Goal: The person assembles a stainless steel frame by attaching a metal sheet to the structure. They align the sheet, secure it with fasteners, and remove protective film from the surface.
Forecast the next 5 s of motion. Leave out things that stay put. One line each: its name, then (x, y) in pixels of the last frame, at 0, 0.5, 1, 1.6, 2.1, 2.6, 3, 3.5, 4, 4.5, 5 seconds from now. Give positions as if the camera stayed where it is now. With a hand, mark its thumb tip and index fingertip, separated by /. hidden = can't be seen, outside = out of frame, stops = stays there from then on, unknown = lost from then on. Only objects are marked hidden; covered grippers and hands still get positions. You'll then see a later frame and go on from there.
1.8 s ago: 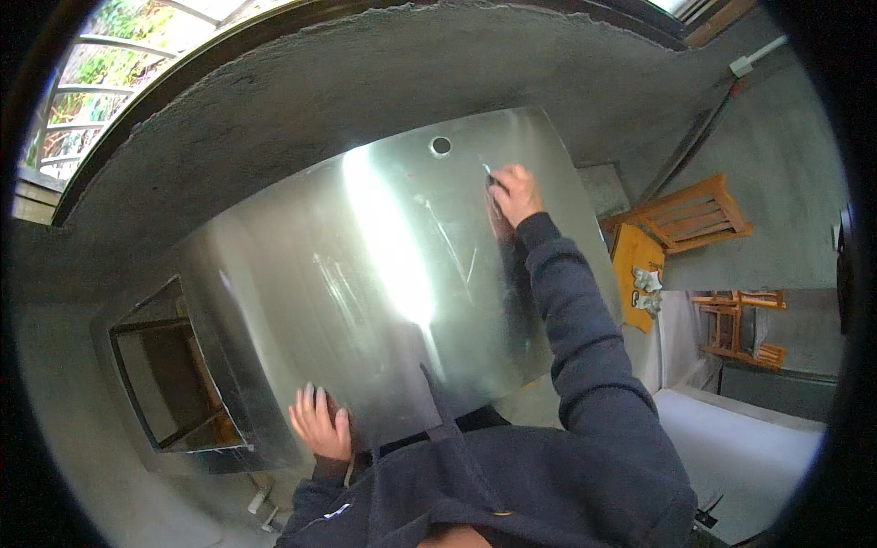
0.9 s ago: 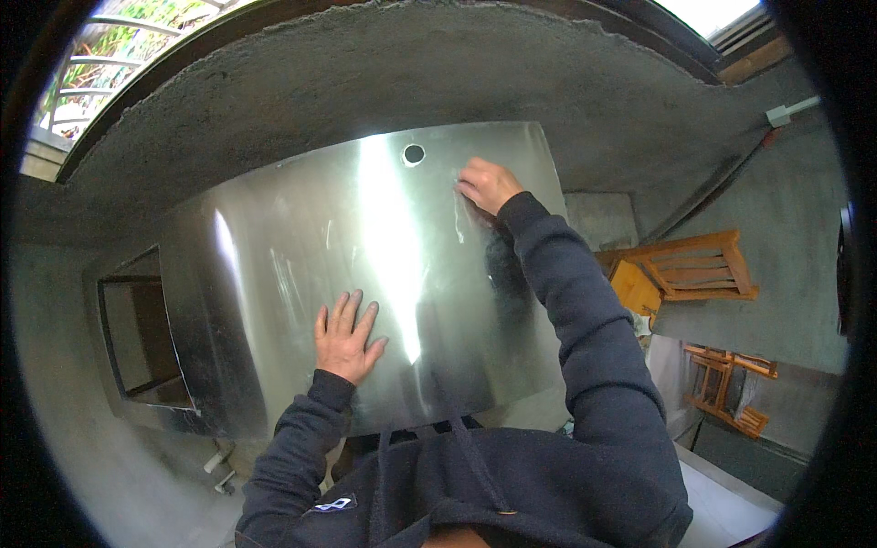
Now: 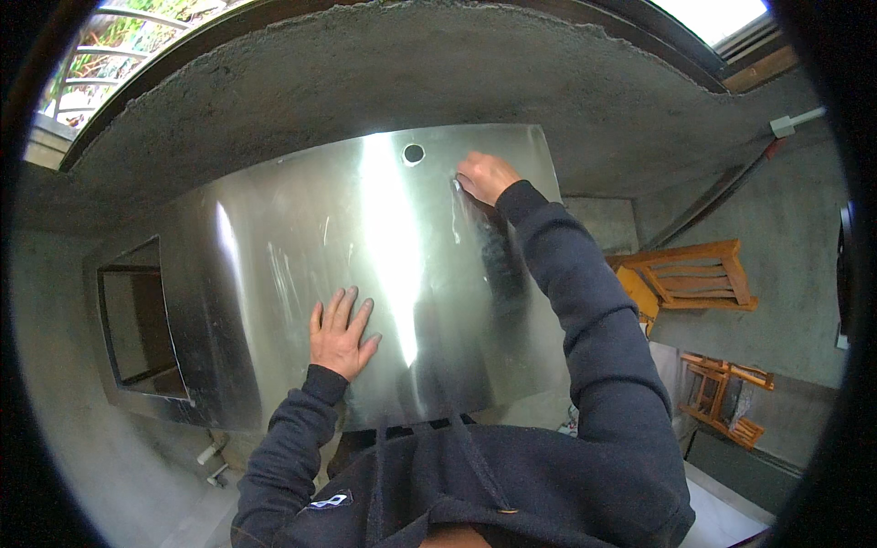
small metal blade: (455, 178) (453, 186) (473, 166) hidden hidden hidden hidden (295, 165) (321, 152) (439, 203) (555, 265)
right hand: (459, 181)/(467, 177) (460, 190)/(463, 185) (481, 173)/(480, 165) (476, 152)/(474, 146) (305, 233)/(294, 224) (320, 218)/(309, 208) (286, 305)/(275, 296) (297, 172)/(302, 159) (333, 139)/(337, 138) (500, 326)/(501, 319) (558, 270)/(561, 269)

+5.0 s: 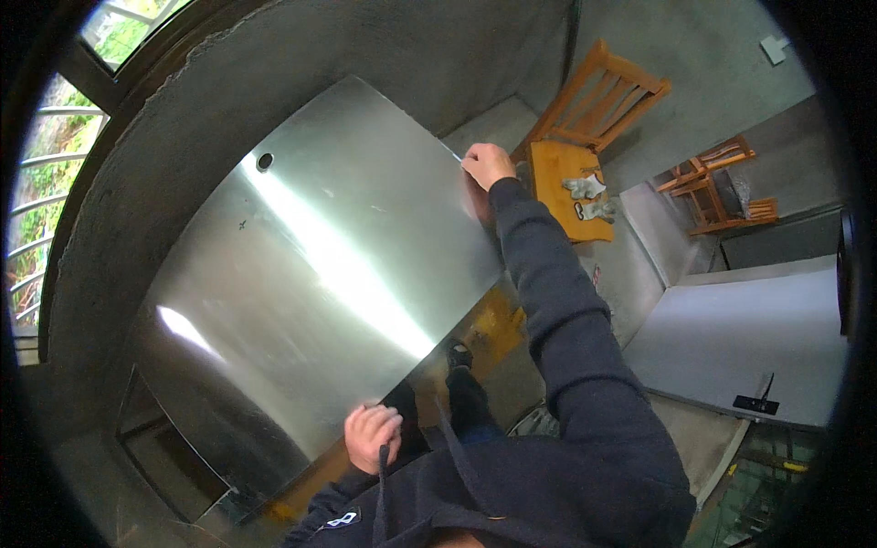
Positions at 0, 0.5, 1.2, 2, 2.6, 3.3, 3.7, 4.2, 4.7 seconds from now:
grey printed protective film: hidden hidden hidden hidden (369, 275) (369, 275) (369, 275) (369, 275) (345, 258)
small metal blade: (458, 158) (448, 155) (448, 158) (511, 241) (478, 255) (446, 268) (429, 282) (450, 264) hidden
left hand: (394, 428)/(395, 417) (399, 362)/(389, 344) (396, 365)/(385, 346) (380, 369)/(370, 349) (404, 365)/(405, 357) (391, 336)/(388, 324) (376, 340)/(381, 336) (412, 284)/(412, 272) (430, 251)/(429, 250)
right hand: (462, 159)/(466, 159) (458, 152)/(461, 151) (452, 158)/(453, 157) (515, 235)/(511, 241) (459, 288)/(457, 284) (444, 273)/(442, 273) (433, 281)/(431, 279) (452, 268)/(454, 263) (453, 272)/(452, 268)

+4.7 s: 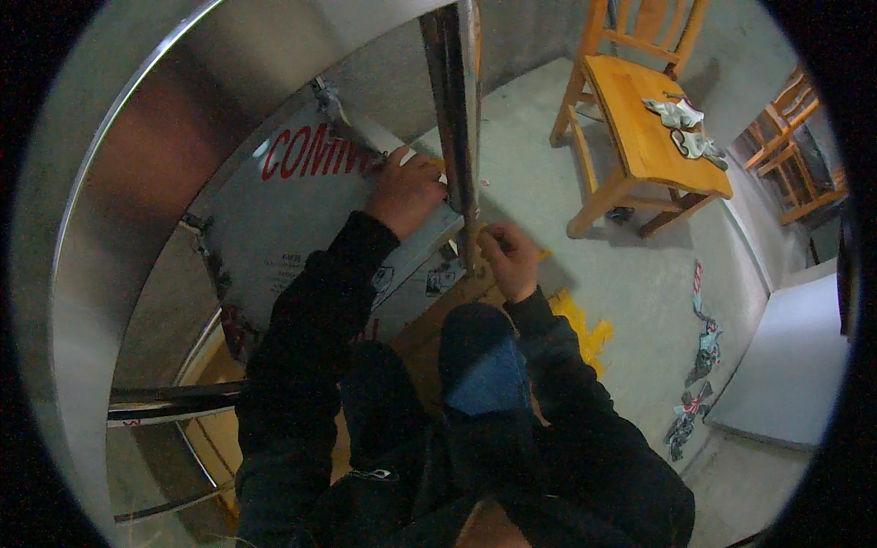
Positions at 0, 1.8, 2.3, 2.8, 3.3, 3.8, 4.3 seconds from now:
grey printed protective film: (304, 219) (298, 213) (282, 221) (299, 248) stops
left hand: (435, 192)/(437, 194) (411, 215)/(412, 210) (400, 220)/(405, 212) (413, 227)/(421, 222) (401, 231)/(408, 227) (416, 241)/(423, 235) (411, 242)/(417, 239)
right hand: (484, 237)/(484, 233) (450, 240)/(446, 223) (430, 235)/(426, 224) (452, 228)/(452, 215) (455, 247)/(442, 229) (465, 239)/(454, 224) (469, 231)/(459, 214)

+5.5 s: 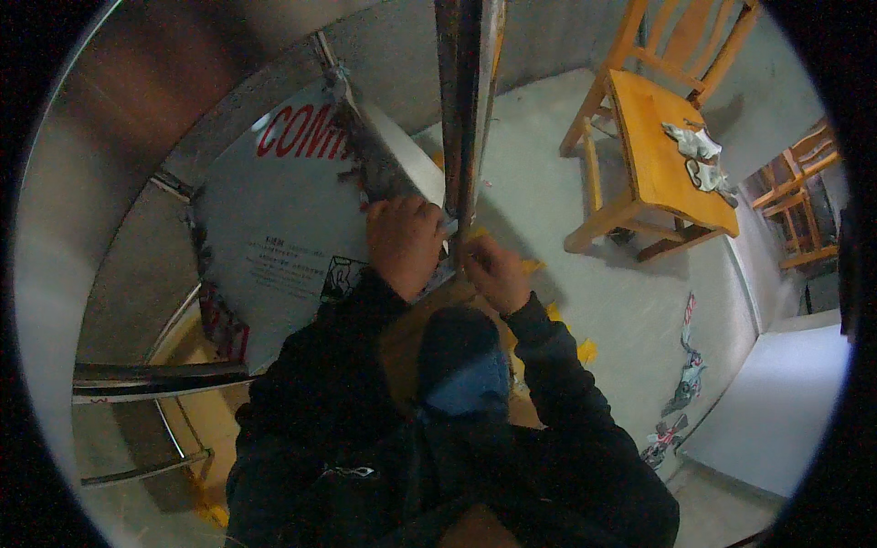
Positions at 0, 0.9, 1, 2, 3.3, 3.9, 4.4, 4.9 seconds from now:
grey printed protective film: (295, 219) (303, 227) (302, 228) (302, 219) (256, 268) (367, 259) (373, 269) (370, 274)
left hand: (444, 227)/(435, 217) (440, 230)/(434, 220) (441, 231)/(432, 220) (443, 258)/(434, 246) (372, 125)/(332, 107) (371, 137)/(376, 138) (380, 150)/(378, 143) (382, 163)/(377, 153)
right hand: (468, 259)/(468, 250) (468, 269)/(469, 257) (470, 268)/(469, 257) (474, 271)/(473, 263) (405, 228)/(403, 202) (387, 215)/(387, 189) (385, 198)/(379, 179) (382, 207)/(378, 193)

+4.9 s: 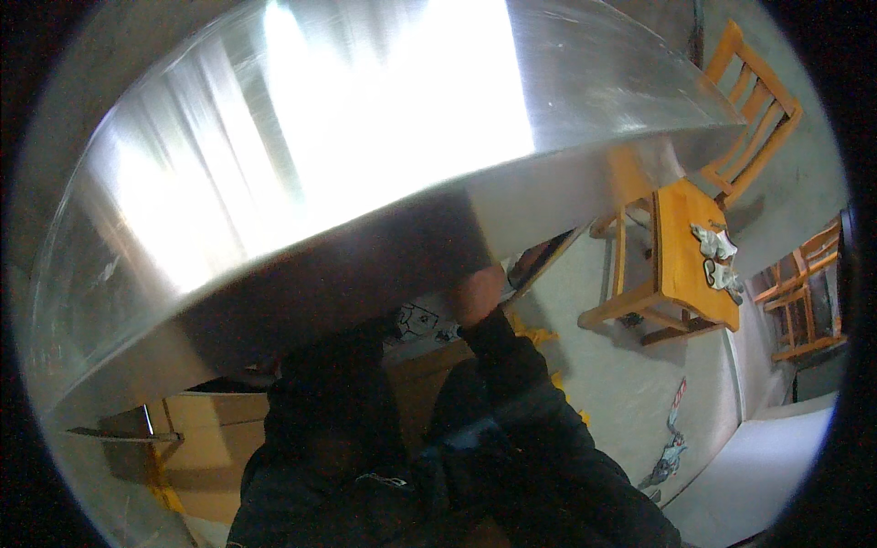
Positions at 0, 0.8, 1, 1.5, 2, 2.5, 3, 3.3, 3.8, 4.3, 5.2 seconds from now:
grey printed protective film: (419, 318) (398, 313) (388, 310) (408, 314) (408, 320) (317, 274) (325, 277) (321, 309) (318, 311) (313, 301) (321, 279)
left hand: (452, 217)/(446, 205) (414, 209)/(418, 208) (396, 212)/(399, 204) (409, 189)/(403, 180) (414, 189)/(408, 181) (432, 247)/(428, 235) (435, 245)/(432, 238) (436, 237)/(433, 229) (446, 237)/(452, 230) (432, 230)/(436, 226) (440, 315)/(444, 303)
right hand: (447, 260)/(447, 246) (423, 268)/(420, 253) (432, 278)/(439, 256) (464, 290)/(452, 269) (441, 293)/(437, 278) (424, 303)/(423, 279) (448, 299)/(450, 274) (455, 302)/(448, 282) (462, 306)/(456, 283) (482, 309)/(473, 290) (470, 332)/(468, 309)

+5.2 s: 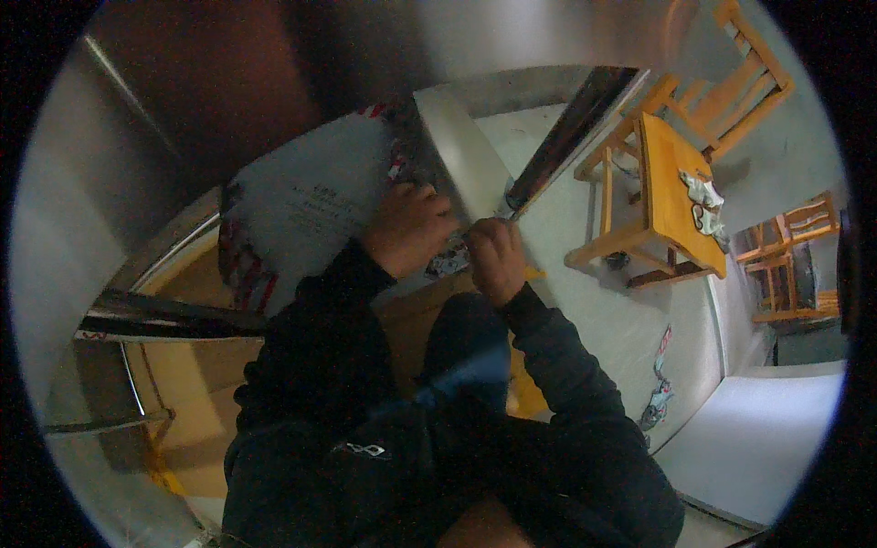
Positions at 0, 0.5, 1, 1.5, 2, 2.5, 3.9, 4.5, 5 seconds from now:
grey printed protective film: (315, 205) (315, 192) (315, 190) (318, 185) (320, 184) (325, 180) stops
left hand: (441, 237)/(445, 225) (443, 232)/(448, 227) (454, 241)/(454, 234) (462, 248)/(463, 239) (457, 248)/(459, 241) (455, 245)/(460, 234) (467, 259)/(462, 240) (439, 265)/(445, 257) (428, 276)/(434, 271)
right hand: (471, 256)/(469, 231) (484, 243)/(478, 226) (482, 254)/(476, 231) (496, 242)/(495, 228) (475, 261)/(469, 239) (476, 255)/(469, 237) (469, 264)/(470, 252) (455, 279)/(459, 270) (441, 272)/(447, 254)

